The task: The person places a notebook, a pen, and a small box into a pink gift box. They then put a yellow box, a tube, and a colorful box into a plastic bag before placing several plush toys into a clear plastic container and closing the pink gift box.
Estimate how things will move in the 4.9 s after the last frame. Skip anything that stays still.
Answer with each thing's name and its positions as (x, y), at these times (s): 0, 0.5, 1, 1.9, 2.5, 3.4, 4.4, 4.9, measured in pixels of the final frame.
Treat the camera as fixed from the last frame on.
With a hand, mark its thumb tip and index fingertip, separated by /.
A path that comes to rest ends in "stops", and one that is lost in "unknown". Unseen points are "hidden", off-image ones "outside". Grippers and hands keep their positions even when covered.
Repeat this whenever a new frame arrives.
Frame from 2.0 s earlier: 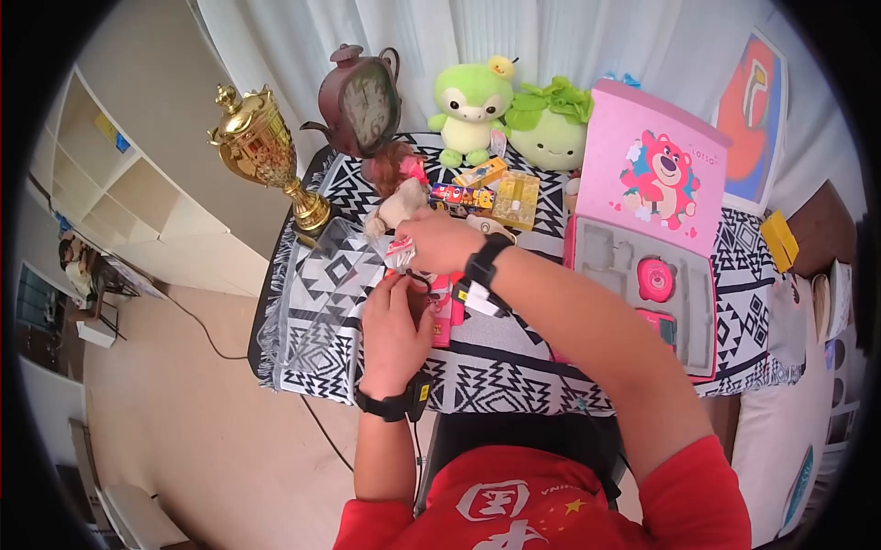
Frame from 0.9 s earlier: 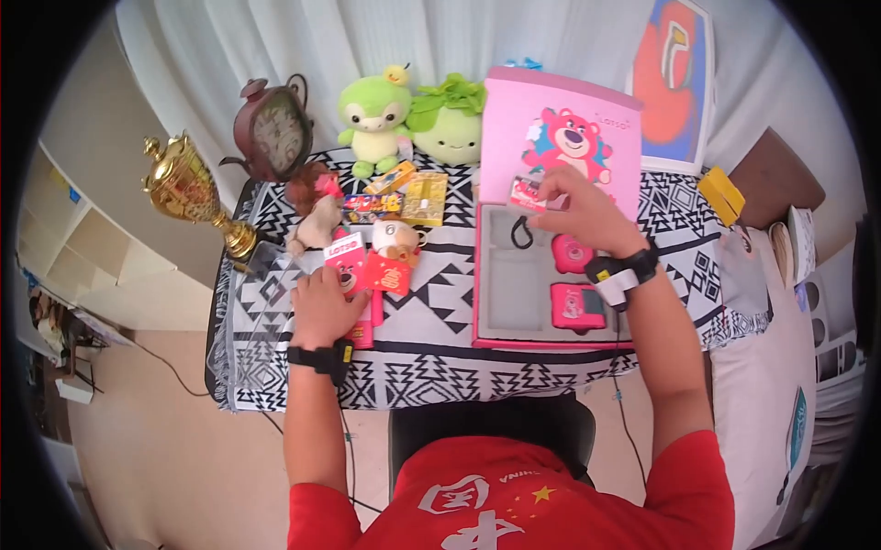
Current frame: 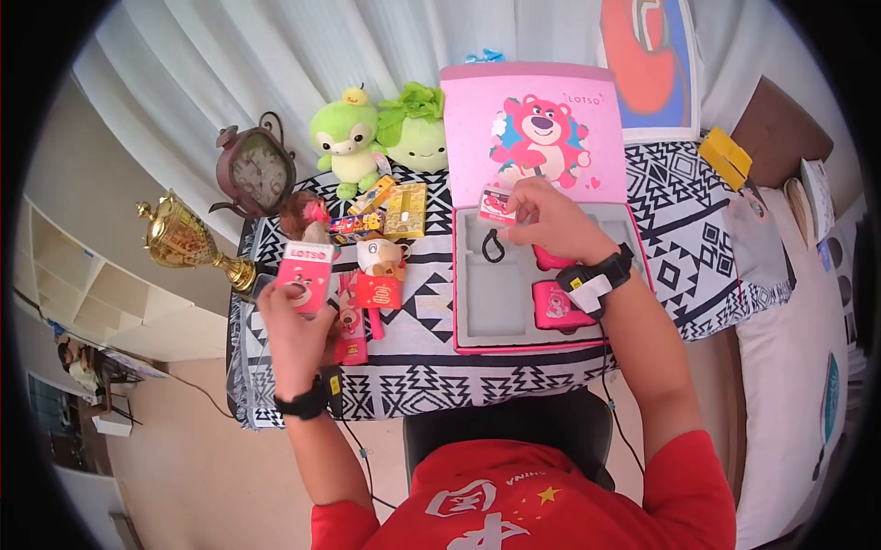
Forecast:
small pink and white eraser pack: (498, 208) (515, 181) (504, 203) (482, 233) stops
pink Lotso spiral notebook: (304, 276) (482, 301) (493, 299) stops
small strawberry eraser: hidden hidden hidden hidden (323, 255) hidden hidden (516, 230)
left hand: (330, 307)/(296, 294) (491, 351)/(467, 294) (487, 342)/(486, 317) (467, 299)/(450, 252) (456, 294)/(461, 286) (459, 295)/(451, 297) (457, 298)/(449, 298) (460, 306)/(465, 285)
right hand: (506, 237)/(515, 216) (519, 205)/(528, 195) (506, 231)/(515, 214) (488, 250)/(481, 229) (340, 266)/(333, 256) (462, 194)/(449, 189) (457, 214)/(447, 201) (352, 265)/(362, 254)

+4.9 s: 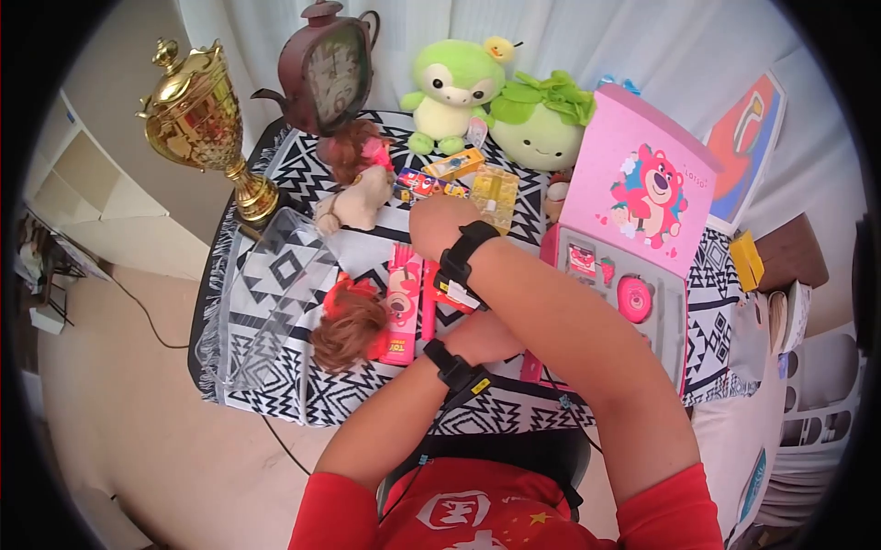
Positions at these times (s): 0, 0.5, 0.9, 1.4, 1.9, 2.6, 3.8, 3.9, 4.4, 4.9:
pink pen: (428, 302) (615, 245) (659, 343) (659, 351) (663, 330) stops
long pink Toy Story pencil box: (402, 305) (402, 305) (402, 305) (402, 305) (399, 315) (394, 308) (671, 344) stops
left hand: (542, 332)/(549, 309) (536, 325)/(528, 318) (543, 319)/(536, 320) (545, 321)/(535, 318) (540, 326)/(535, 302) (548, 324)/(541, 308) (541, 317)/(533, 322) stops
right hand: (416, 239)/(429, 228) (639, 163)/(625, 167) (675, 298)/(676, 301) (660, 306)/(662, 308) (422, 301)/(383, 254) (424, 291)/(415, 268) (674, 316)/(673, 278) (668, 326)/(675, 281) (663, 337)/(679, 300) (670, 328)/(672, 312)

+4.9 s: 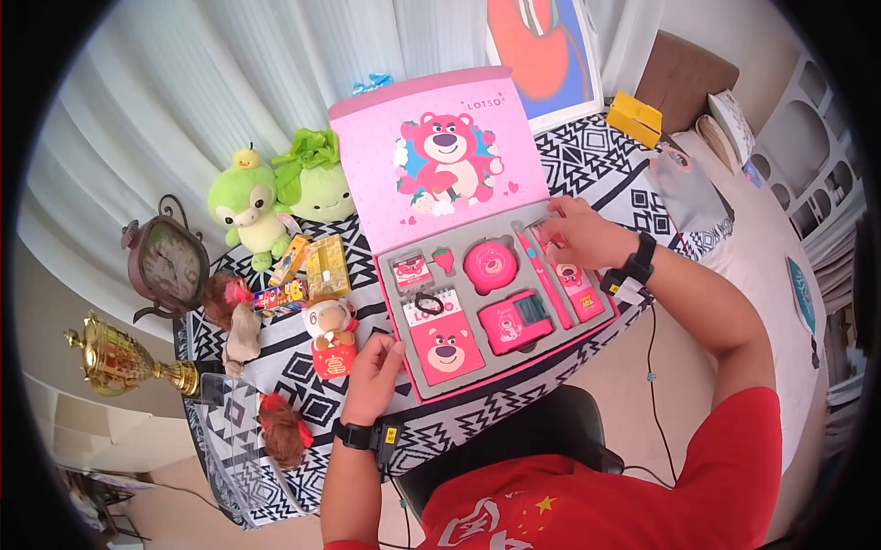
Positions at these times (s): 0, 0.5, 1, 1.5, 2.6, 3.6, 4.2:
pink Lotso gift box: (468, 242) (468, 242) (469, 239) (494, 299) (488, 293) (490, 286) (524, 248)
left hand: (400, 346)/(399, 354) (400, 346)/(398, 355) (402, 350)/(399, 354) (381, 348)/(395, 353) (408, 362)/(400, 358) (428, 374)/(433, 354) (429, 372)/(434, 350)
right hand: (555, 258)/(548, 242) (545, 229)/(539, 213) (567, 115)/(557, 113) (609, 307)/(610, 278) (592, 317)/(603, 290) (465, 396)/(456, 383) (516, 329)/(502, 317)

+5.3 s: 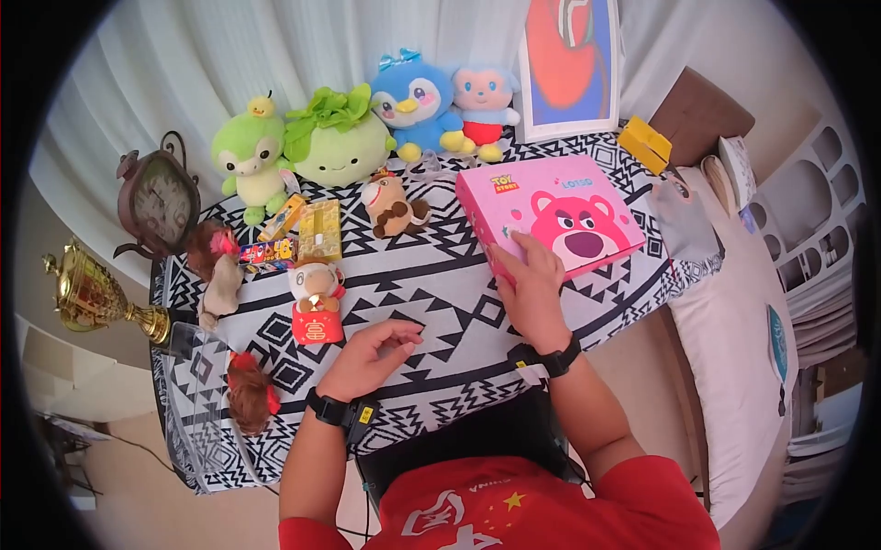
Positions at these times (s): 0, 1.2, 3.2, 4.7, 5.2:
pink Lotso gift box: (551, 220) (536, 216) (529, 200) stops
translucent plastic bag with pink handles: (683, 220) (683, 220) (716, 230) (346, 358) (411, 353)
left hand: (410, 348)/(420, 331) (410, 346)/(418, 329) (430, 303)/(417, 300) (333, 381)/(312, 320) (360, 382)/(348, 320)
right hand: (506, 279)/(495, 248) (588, 224)/(619, 218) (696, 259)/(702, 249) (398, 308)/(393, 310) (441, 258)/(439, 263)

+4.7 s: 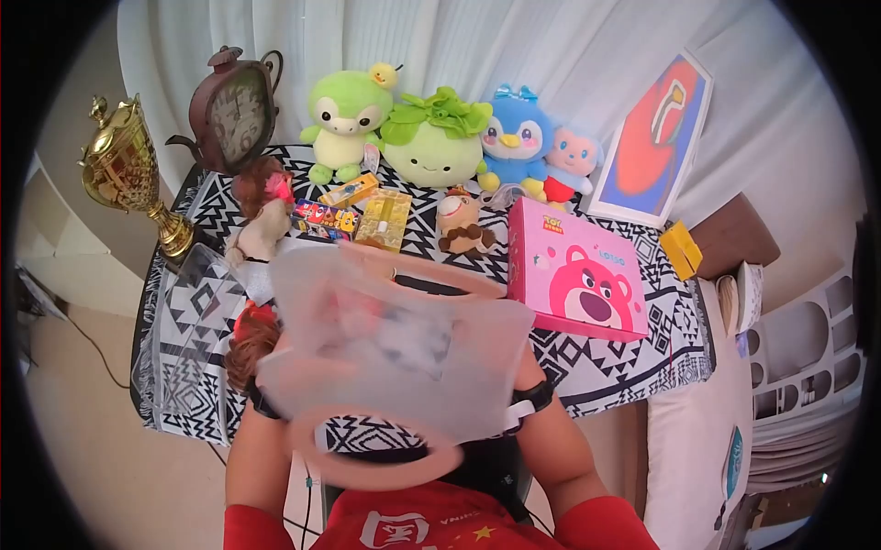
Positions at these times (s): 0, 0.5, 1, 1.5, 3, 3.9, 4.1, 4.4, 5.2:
translucent plastic bag with pink handles: (392, 355) (447, 371) (449, 361) (442, 384) (447, 316) (441, 318) (442, 317) (442, 316) (446, 335)
yellow floral box: (384, 220) (384, 220) (384, 220) (386, 218) (481, 132) (447, 322) (452, 310) (455, 311) (410, 338)
left hand: (370, 372)/(365, 304) (385, 381)/(394, 317) (381, 372)/(390, 305) (377, 366)/(392, 302) (386, 355)/(379, 292) (390, 360)/(383, 293) (388, 360)/(384, 294) (387, 358)/(384, 295) (387, 361)/(386, 305)
right hand: (455, 324)/(446, 324) (513, 294)/(505, 297) (405, 226)/(402, 197) (391, 212)/(371, 195) (467, 204)/(471, 121) (495, 360)/(470, 259) (495, 354)/(473, 271) (495, 346)/(479, 286) (497, 170)/(495, 182)

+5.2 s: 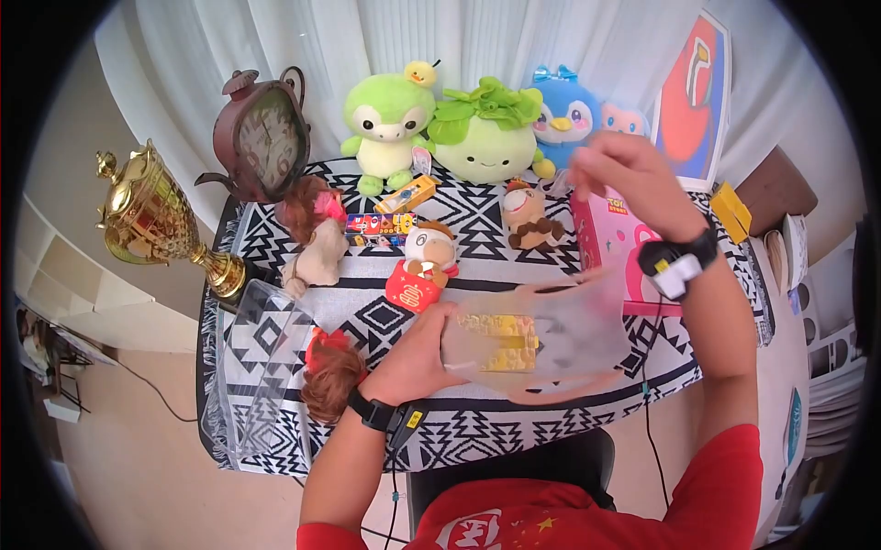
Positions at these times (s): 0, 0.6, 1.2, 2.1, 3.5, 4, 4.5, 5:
translucent plastic bag with pink handles: (534, 337) (539, 361) (539, 350) (512, 341) (538, 374) (517, 320) (526, 367) (526, 318)
yellow floral box: (496, 344) (505, 346) (501, 347) (500, 358) (502, 365) (481, 314) hidden hidden
slim orange tube carton: (406, 197) (403, 197) (437, 189) (559, 327) (526, 353) (511, 335) (514, 341) (517, 348)
colorful cartoon box: (379, 227) (379, 227) (379, 227) (379, 227) (380, 190) (623, 334) (539, 357) (521, 317)
left hand: (477, 372)/(469, 315) (474, 372)/(463, 320) (472, 377)/(464, 321) (481, 374)/(473, 306) (473, 363)/(469, 313) (469, 363)/(455, 304) stops
right hand: (579, 166)/(576, 178) (432, 208)/(414, 182) (468, 211)/(465, 187) (598, 348)/(590, 300) (394, 217)/(394, 192) (668, 344)/(643, 265) (580, 368)/(561, 327) (564, 343)/(549, 317)

